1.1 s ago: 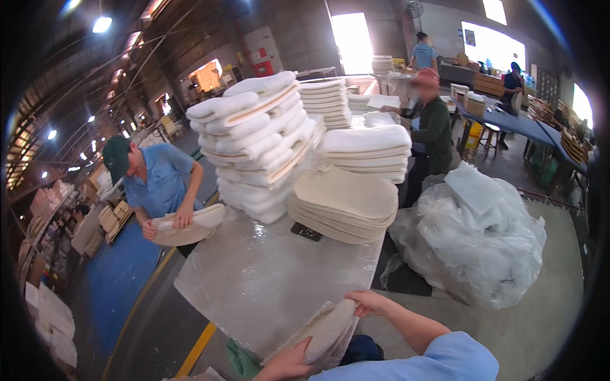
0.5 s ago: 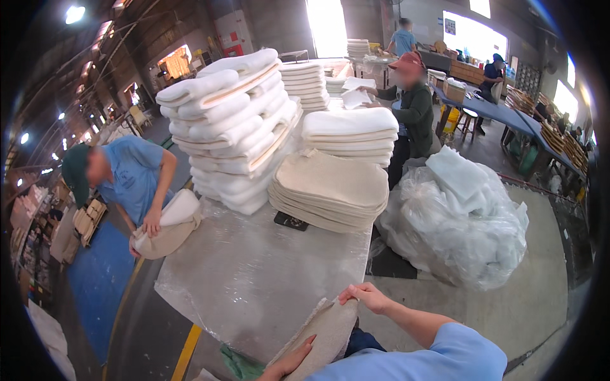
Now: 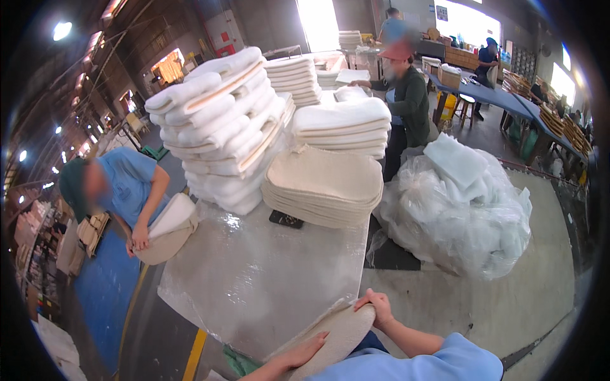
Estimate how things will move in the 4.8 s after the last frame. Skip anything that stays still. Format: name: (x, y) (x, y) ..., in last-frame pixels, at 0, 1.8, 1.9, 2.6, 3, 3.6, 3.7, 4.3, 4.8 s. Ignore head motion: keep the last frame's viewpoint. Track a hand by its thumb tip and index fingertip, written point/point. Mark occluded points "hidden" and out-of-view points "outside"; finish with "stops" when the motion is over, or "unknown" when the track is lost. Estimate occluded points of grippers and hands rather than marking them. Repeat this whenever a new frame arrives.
beige fabric-covered chair backrest pad: (324, 341) (350, 364) (350, 363) (357, 358) (352, 357) (331, 357) (332, 355) (342, 346) (333, 348)
left hand: (322, 340)/(328, 333) (271, 376)/(266, 378) (271, 376)/(266, 378) (273, 367)/(270, 373) (273, 363)/(272, 370) (314, 328)/(307, 318) (332, 327)/(325, 317) (349, 319)/(348, 315) (339, 318)/(338, 317)
right hand: (367, 289)/(357, 306) (365, 329)/(378, 335) (365, 329)/(378, 334) (364, 326)/(375, 331) (366, 326)/(372, 330) (365, 304)/(365, 314) (359, 307)/(364, 310) (387, 291)/(378, 294) (390, 270)/(389, 266)

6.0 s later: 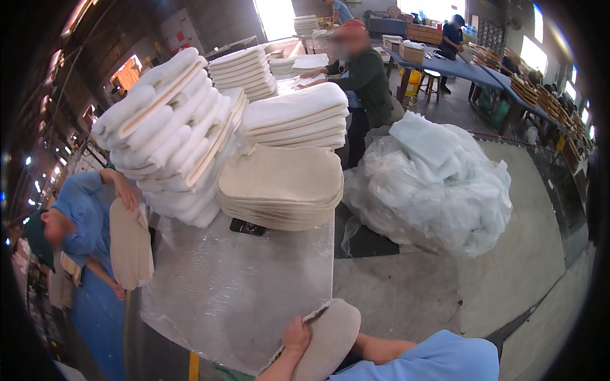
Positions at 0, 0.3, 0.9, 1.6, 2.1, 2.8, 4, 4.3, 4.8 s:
beige fabric-covered chair backrest pad: (324, 347) (329, 346) (318, 346) (322, 349) (309, 358) (310, 351) (319, 351) (315, 353) (320, 355)
left hand: (304, 322)/(302, 322) (308, 326)/(305, 326) (312, 318)/(304, 321) (317, 315)/(311, 318) (308, 325)/(306, 320) (336, 308)/(335, 305) (319, 315)/(317, 316) (313, 316)/(311, 316) (316, 319)/(317, 316)
right hand: (334, 314)/(330, 316) (335, 319)/(335, 320) (325, 322)/(327, 321) (356, 276)/(367, 255) (355, 320)/(346, 323) (350, 308)/(345, 312) (326, 311)/(329, 314) (321, 312)/(320, 314) (332, 314)/(327, 310)

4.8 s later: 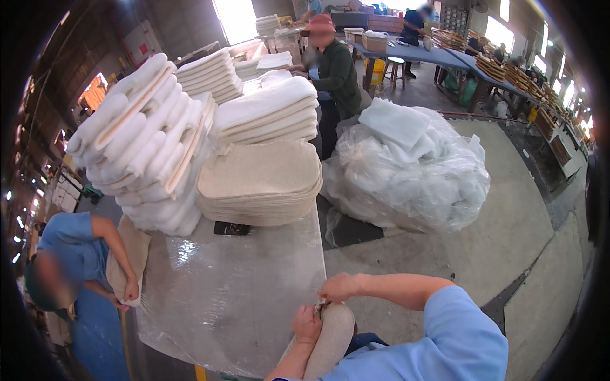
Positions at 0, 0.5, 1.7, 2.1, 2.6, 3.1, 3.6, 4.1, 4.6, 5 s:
beige fabric-covered chair backrest pad: (327, 346) (335, 350) (337, 361) (336, 357) (337, 357) (338, 363) (345, 354) (355, 356) (353, 368) (349, 365)
left hand: (316, 310)/(316, 306) (324, 315)/(325, 310) (326, 328)/(326, 320) (328, 324)/(327, 321) (330, 325)/(328, 321) (338, 321)/(335, 319) (360, 312)/(355, 313) (363, 320)/(357, 321) (361, 322)/(353, 325) (360, 329)/(350, 337)
right hand: (331, 302)/(325, 299) (337, 306)/(336, 305) (346, 306)/(341, 307) (345, 310)/(338, 311) (339, 311)/(337, 311) (346, 313)/(346, 315) (366, 311)/(365, 312) (365, 318)/(366, 319) (364, 323)/(362, 327) (360, 324)/(363, 327)

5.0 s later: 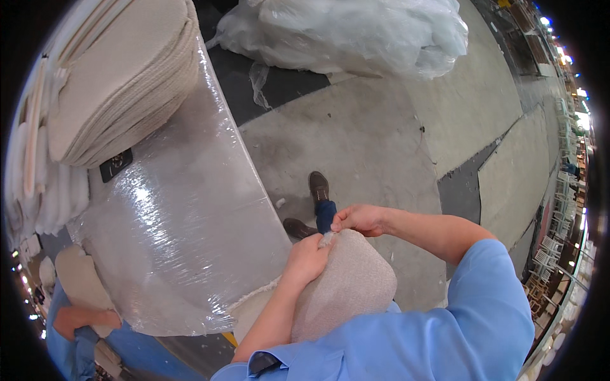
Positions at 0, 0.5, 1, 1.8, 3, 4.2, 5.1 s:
beige fabric-covered chair backrest pad: (334, 291) (343, 285) (321, 259) (323, 281) (322, 292) (340, 267) (334, 265)
left hand: (332, 237)/(321, 246) (330, 235)/(323, 228) (367, 198)/(353, 177) (329, 184)/(327, 171) (324, 232)/(313, 216) (366, 229)/(365, 230) (355, 232)/(362, 225)
right hand: (329, 226)/(335, 229) (334, 235)/(330, 239) (371, 187)/(344, 186) (387, 189)/(367, 190) (343, 225)/(333, 241) (330, 227)/(325, 230) (326, 222)/(320, 228)

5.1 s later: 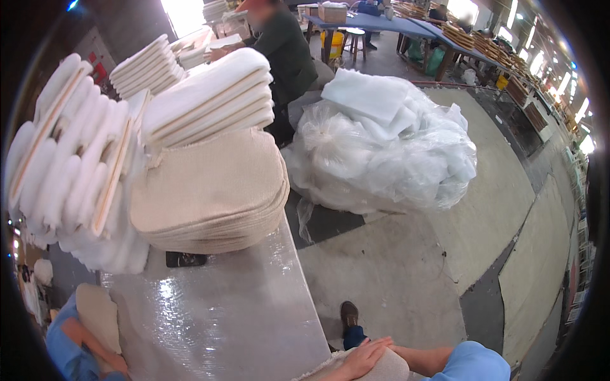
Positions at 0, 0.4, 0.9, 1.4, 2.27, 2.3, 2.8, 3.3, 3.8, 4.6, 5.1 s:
beige fabric-covered chair backrest pad: (362, 372) (364, 371) (365, 370) (341, 370) (346, 373) (347, 370) (354, 369) (358, 363) (342, 365) outside (331, 378)
left hand: (382, 345)/(388, 341) (381, 342)/(383, 339) (367, 348)/(366, 346) outside/(232, 379) outside outside outside outside outside outside outside
right hand: (358, 341)/(352, 345) (361, 337)/(355, 344) (393, 309)/(380, 318) (366, 325)/(361, 330) (370, 345)/(384, 348) (370, 345)/(385, 346) (376, 347)/(394, 345) (376, 345)/(392, 342) (374, 340)/(386, 338) (383, 328)/(384, 330) (376, 349)/(388, 351)

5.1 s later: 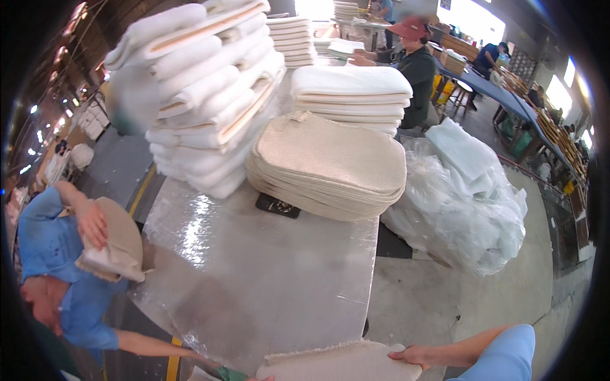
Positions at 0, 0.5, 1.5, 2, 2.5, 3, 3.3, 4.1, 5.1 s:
beige fabric-covered chair backrest pad: (337, 367) (344, 370) (318, 343) (308, 342) (308, 342) (303, 336) (301, 339) (330, 345) (336, 367)
left hand: (272, 370)/(277, 378) (270, 376)/outside (239, 290)/(254, 293) (247, 312)/(257, 294) (289, 321)/(287, 314) (264, 317)/(277, 309) (286, 342)/(281, 330) (332, 380)/(332, 350) outside
right hand: (387, 356)/(392, 365) (384, 350)/(395, 361) (379, 350)/(368, 361) (324, 324)/(314, 316) (291, 315)/(287, 299) (293, 301)/(292, 291) (308, 317)/(306, 309) (393, 308)/(369, 314) (376, 308)/(373, 312)

